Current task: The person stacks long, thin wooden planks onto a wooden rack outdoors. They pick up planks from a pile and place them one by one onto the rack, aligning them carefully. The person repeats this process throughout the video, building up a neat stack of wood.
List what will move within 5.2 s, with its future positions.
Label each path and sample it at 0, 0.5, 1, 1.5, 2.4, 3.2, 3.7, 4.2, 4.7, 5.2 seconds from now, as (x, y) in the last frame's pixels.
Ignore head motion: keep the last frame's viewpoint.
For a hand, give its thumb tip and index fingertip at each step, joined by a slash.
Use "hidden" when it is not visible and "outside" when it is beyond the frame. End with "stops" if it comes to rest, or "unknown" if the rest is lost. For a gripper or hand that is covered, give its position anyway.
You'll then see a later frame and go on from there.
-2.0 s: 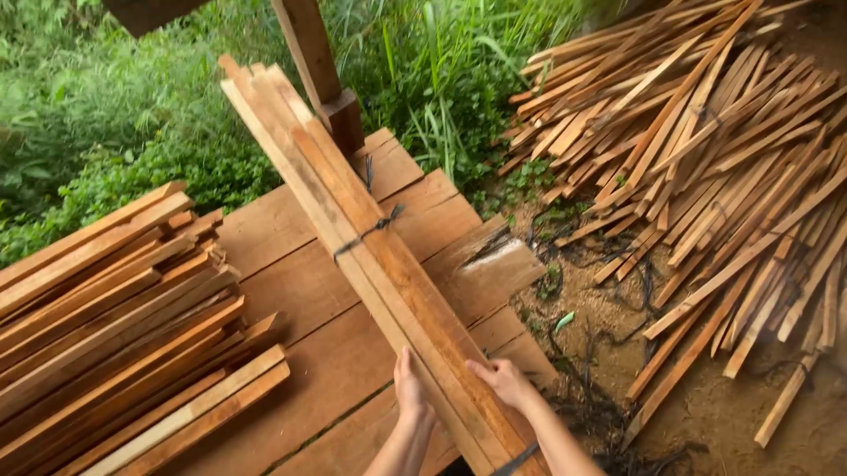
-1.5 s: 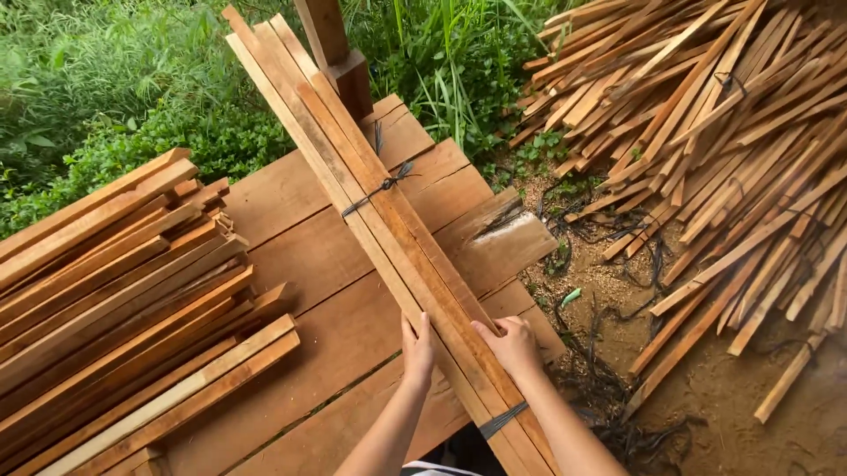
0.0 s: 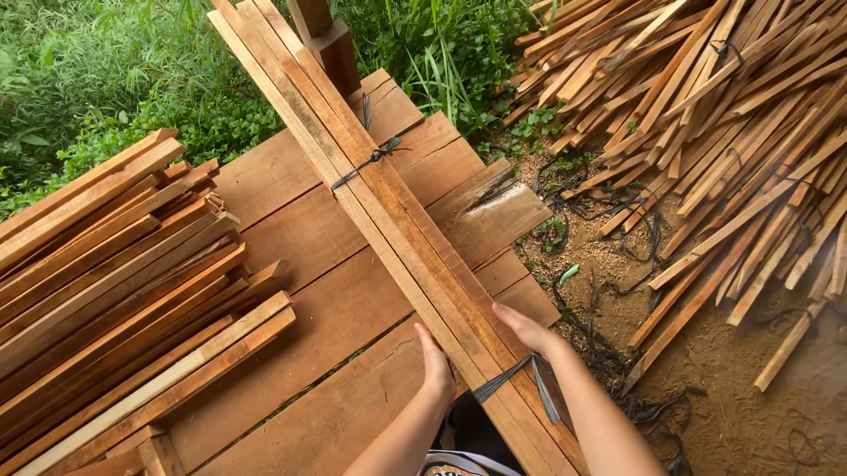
tied bundle of wooden planks: (437, 280) (430, 281) (436, 277) (460, 256) stops
left hand: (416, 327)/(437, 323) (416, 329)/(438, 325) (420, 319)/(449, 321) (449, 331)/(429, 297) outside/(356, 452) outside outside outside outside outside
right hand: (495, 304)/(494, 302) (465, 319)/(482, 311) (466, 313)/(487, 319) (480, 318)/(495, 284) outside/(390, 469) outside outside outside outside outside

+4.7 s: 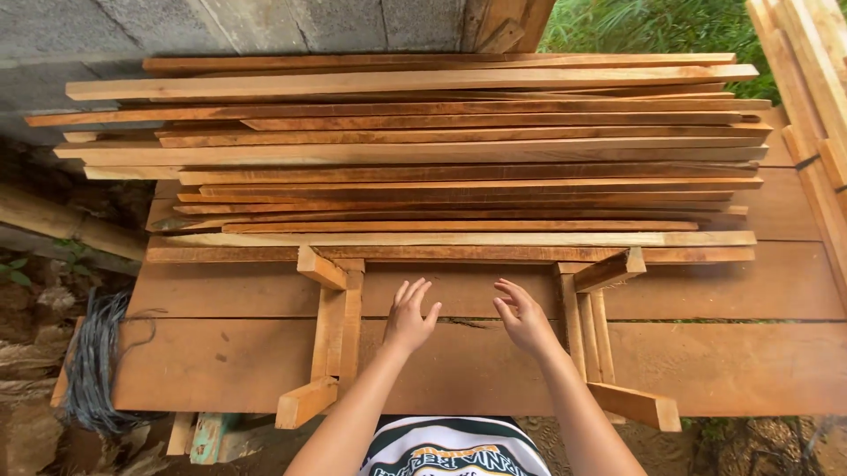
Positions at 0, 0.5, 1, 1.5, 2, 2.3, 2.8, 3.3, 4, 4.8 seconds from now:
short orange wooden plank: (459, 226) (459, 226) (459, 226) (458, 238) (471, 249) (461, 222) (470, 285) (457, 297) (459, 304) (457, 354)
left hand: (438, 307)/(430, 286) (439, 294)/(429, 275) (424, 242)/(415, 221) (424, 246)/(413, 232) (420, 254)/(417, 235) (428, 231)/(423, 210) (444, 302)/(424, 284) (428, 311)/(423, 290) (423, 313)/(423, 293) (421, 372)/(415, 349)
right hand: (498, 302)/(495, 285) (500, 286)/(500, 274) (501, 237)/(512, 217) (500, 238)/(512, 226) (506, 258)/(507, 236) (514, 232)/(524, 209) (523, 303)/(542, 278) (506, 312)/(513, 289) (495, 311)/(498, 295) (492, 368)/(495, 351)

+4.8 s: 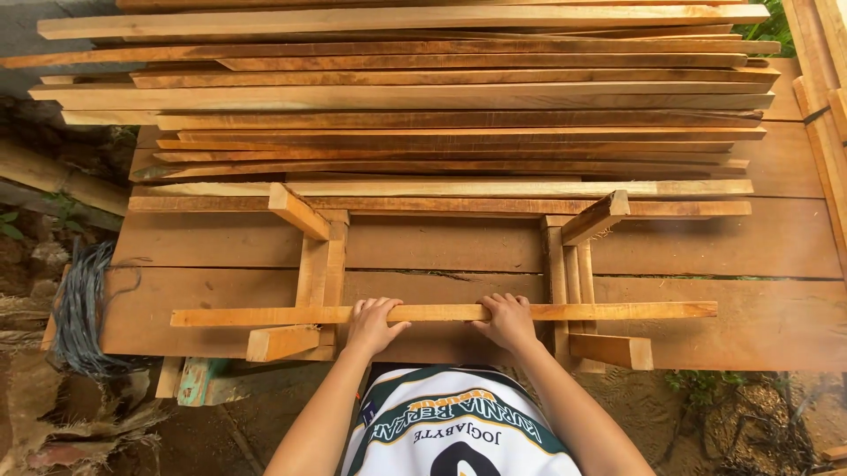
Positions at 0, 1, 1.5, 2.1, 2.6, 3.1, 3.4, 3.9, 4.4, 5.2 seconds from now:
short orange wooden plank: (443, 312) (443, 316) (438, 319) (440, 321) (443, 320) (444, 321) (444, 319) (446, 320) (439, 320) (436, 327)
left hand: (405, 326)/(400, 304) (405, 327)/(401, 306) (410, 330)/(400, 309) (414, 329)/(403, 309) (411, 330)/(401, 310) (412, 329)/(404, 310) (412, 326)/(404, 310) (411, 327)/(404, 311) (402, 332)/(395, 316) (409, 334)/(399, 322)
right hand: (476, 323)/(480, 307) (469, 324)/(480, 311) (465, 330)/(477, 315) (467, 332)/(482, 318) (465, 330)/(481, 316) (467, 330)/(485, 318) (469, 329)/(485, 317) (471, 330)/(484, 318) (472, 334)/(482, 313) (461, 326)/(476, 326)

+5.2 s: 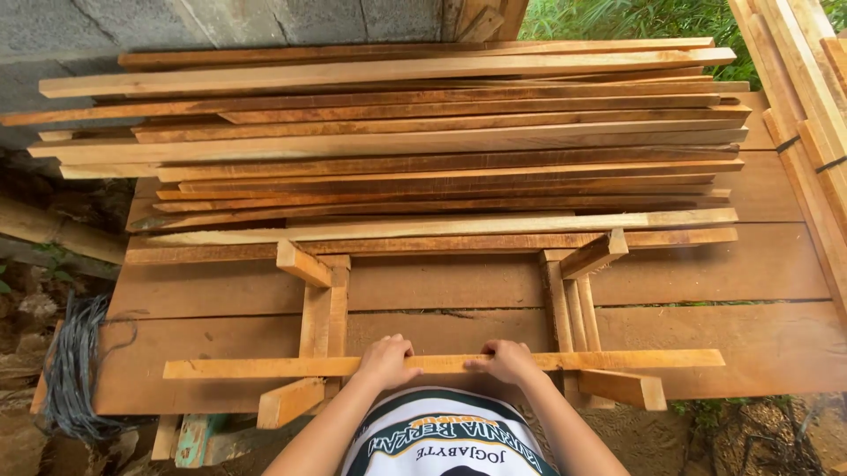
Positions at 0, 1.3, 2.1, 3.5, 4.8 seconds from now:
long reddish-brown wooden plank: (457, 173) (472, 180) (443, 200) (426, 294) (437, 326)
long orange wooden plank: hidden (454, 189) (467, 211) stops
left hand: (417, 372)/(406, 360) (404, 221)/(386, 189) (411, 247)/(392, 211) (380, 309)/(384, 281) (402, 355)/(386, 319)
right hand: (468, 361)/(483, 361) (486, 213)/(496, 183) (482, 239)/(506, 207) (523, 303)/(519, 273) (485, 327)/(489, 315)

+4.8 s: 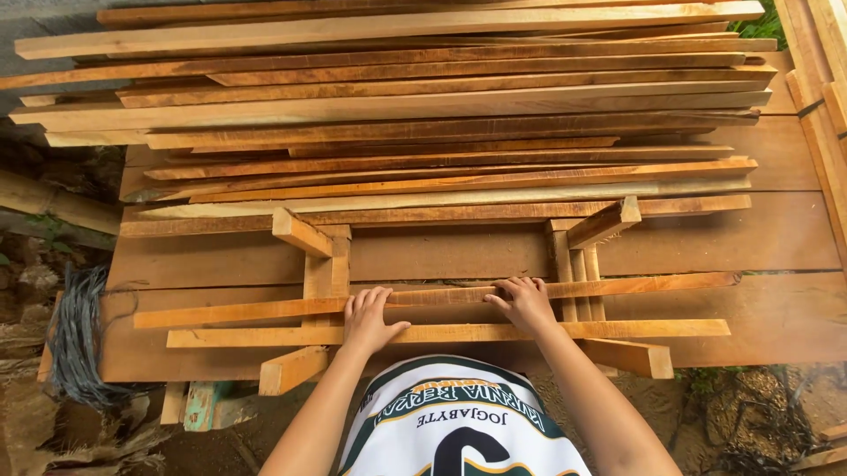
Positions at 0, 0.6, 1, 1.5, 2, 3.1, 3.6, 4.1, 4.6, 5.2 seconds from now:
short orange wooden plank: (449, 332) (450, 335) (448, 315) (445, 318) (445, 314) (451, 331) (448, 332) (444, 331) (455, 330) (470, 330)
long reddish-brown wooden plank: (441, 297) (444, 315) (443, 298) (444, 301) (445, 298) (451, 314) (446, 314) (418, 316) (423, 314) (435, 315)
left hand: (405, 326)/(390, 292) (407, 354)/(395, 307) (402, 328)/(392, 287) (403, 321)/(392, 292) (403, 320)/(392, 291) (404, 344)/(395, 307) (398, 348)/(387, 305) (388, 350)/(380, 302) (392, 344)/(389, 305) (416, 343)/(412, 306)
right hand: (489, 299)/(493, 287) (485, 349)/(496, 304) (484, 325)/(490, 286) (474, 310)/(489, 292) (463, 318)/(480, 289) (466, 344)/(478, 307) (458, 346)/(470, 307) (433, 350)/(437, 306) (446, 344)/(445, 307) (467, 345)/(467, 307)

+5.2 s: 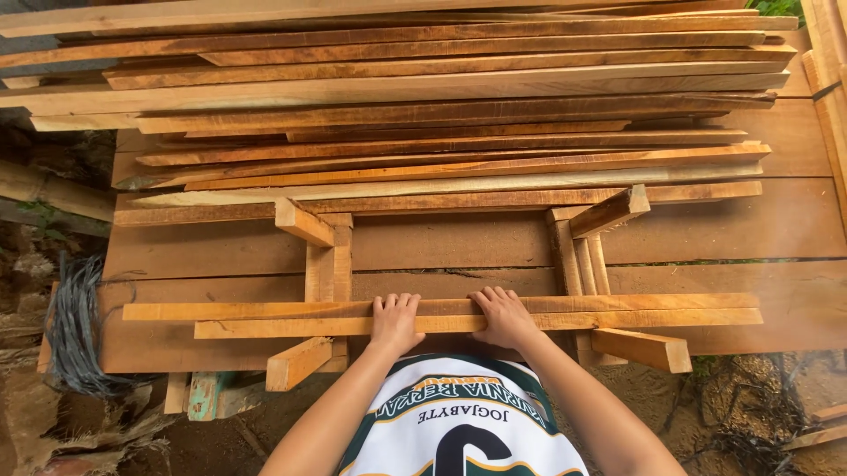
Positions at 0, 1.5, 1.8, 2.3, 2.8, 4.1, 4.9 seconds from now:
long orange wooden plank: (476, 167) (500, 157) (469, 152) (455, 239) (483, 247) (482, 287) (465, 289)
left hand: (422, 336)/(416, 298) (403, 182)/(397, 168) (429, 162)/(409, 147) (411, 258)/(402, 238) (408, 266)/(406, 248) (430, 322)/(403, 276) (430, 320)/(404, 273)
right hand: (474, 337)/(473, 299) (497, 174)/(515, 161) (530, 175)/(551, 160) (490, 252)/(506, 237) (477, 261)/(487, 244) (476, 290)/(485, 283) (453, 292)/(469, 284)

